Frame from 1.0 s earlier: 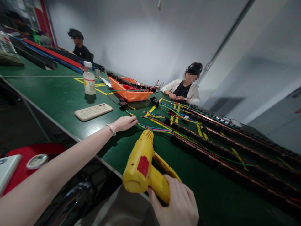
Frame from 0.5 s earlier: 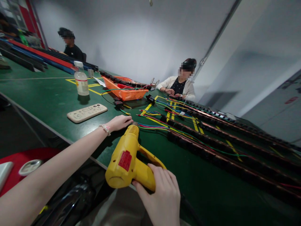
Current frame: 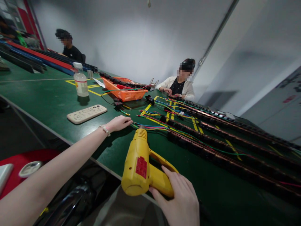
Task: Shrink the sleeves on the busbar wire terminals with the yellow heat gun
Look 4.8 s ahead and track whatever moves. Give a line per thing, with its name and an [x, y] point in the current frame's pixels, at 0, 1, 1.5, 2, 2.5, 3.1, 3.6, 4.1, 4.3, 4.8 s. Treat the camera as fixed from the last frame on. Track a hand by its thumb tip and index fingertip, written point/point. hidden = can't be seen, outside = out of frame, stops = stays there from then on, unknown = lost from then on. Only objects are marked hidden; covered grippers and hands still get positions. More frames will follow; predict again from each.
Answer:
yellow heat gun: [141, 166] [164, 166] [146, 162] [126, 158] [125, 158] [148, 166] [166, 167] [160, 166] [153, 165] [133, 162]
right hand: [152, 185]/[165, 168] [171, 188]/[186, 176] [152, 183]/[166, 172] [135, 176]/[148, 164] [135, 177]/[148, 162] [159, 188]/[170, 170] [178, 190]/[189, 175] [169, 190]/[180, 178] [162, 188]/[174, 175] [143, 183]/[155, 168]

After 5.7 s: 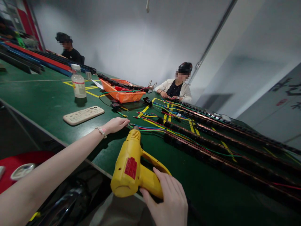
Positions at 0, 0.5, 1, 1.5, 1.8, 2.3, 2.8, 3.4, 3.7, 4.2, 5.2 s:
yellow heat gun: [131, 167] [154, 168] [163, 168] [151, 165] [141, 163] [121, 162] [117, 159] [136, 167] [152, 166] [158, 166] [119, 161]
right hand: [144, 187]/[156, 169] [164, 191]/[176, 175] [172, 191]/[184, 178] [156, 189]/[171, 178] [148, 188]/[161, 176] [131, 184]/[144, 170] [126, 179]/[140, 163] [148, 187]/[161, 172] [162, 188]/[174, 175] [166, 188]/[179, 178] [127, 180]/[141, 167]

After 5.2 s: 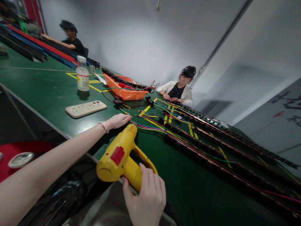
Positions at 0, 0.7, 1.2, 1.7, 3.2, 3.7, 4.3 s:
yellow heat gun: [120, 157] [121, 160] [139, 165] [159, 166] [117, 156] [126, 162] [157, 167]
right hand: [127, 177]/[141, 165] [129, 179]/[144, 164] [148, 186]/[161, 171] [166, 188]/[179, 176] [127, 176]/[138, 161] [142, 185]/[150, 167] [169, 191]/[178, 177]

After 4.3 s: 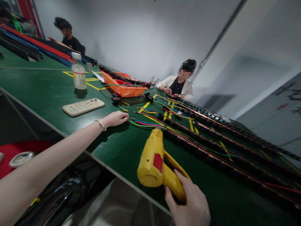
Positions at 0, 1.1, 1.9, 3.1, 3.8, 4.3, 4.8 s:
yellow heat gun: [157, 163] [133, 157] [120, 156] [153, 159] [128, 155] [114, 153] [125, 158]
right hand: [169, 186]/[177, 172] [140, 181]/[154, 169] [130, 175]/[143, 160] [159, 183]/[174, 173] [135, 177]/[149, 165] [122, 172]/[136, 158] [135, 177]/[148, 162]

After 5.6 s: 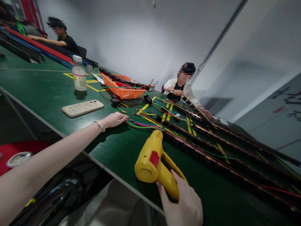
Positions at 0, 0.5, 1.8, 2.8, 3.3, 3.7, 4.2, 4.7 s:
yellow heat gun: [154, 160] [152, 161] [123, 160] [153, 160] [124, 157] [117, 155] [122, 156] [142, 157]
left hand: [129, 117]/[125, 123] [129, 119]/[126, 123] [129, 117]/[126, 122] [129, 122]/[127, 122] [131, 121]/[125, 126] [131, 120]/[130, 122] [131, 121]/[134, 122] [135, 119]/[135, 120]
right hand: [161, 181]/[174, 171] [157, 185]/[170, 175] [134, 181]/[146, 164] [157, 180]/[171, 176] [129, 177]/[145, 168] [124, 174]/[139, 165] [129, 175]/[144, 165] [149, 176]/[163, 169]

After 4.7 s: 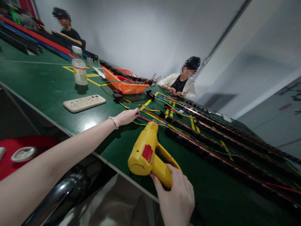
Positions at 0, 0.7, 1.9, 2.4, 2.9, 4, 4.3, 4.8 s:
yellow heat gun: [147, 154] [154, 155] [131, 153] [153, 153] [155, 151] [126, 146] [136, 149] [153, 151]
left hand: [138, 116]/[138, 116] [139, 117]/[137, 118] [138, 122]/[136, 119] [141, 122]/[135, 121] [142, 120]/[137, 120] [138, 118]/[137, 118] [140, 115]/[138, 117] [139, 116]/[138, 117]
right hand: [154, 174]/[168, 166] [154, 175]/[170, 173] [137, 171]/[148, 161] [156, 172]/[166, 164] [159, 169]/[169, 165] [129, 167]/[143, 156] [138, 169]/[152, 159] [156, 168]/[168, 163]

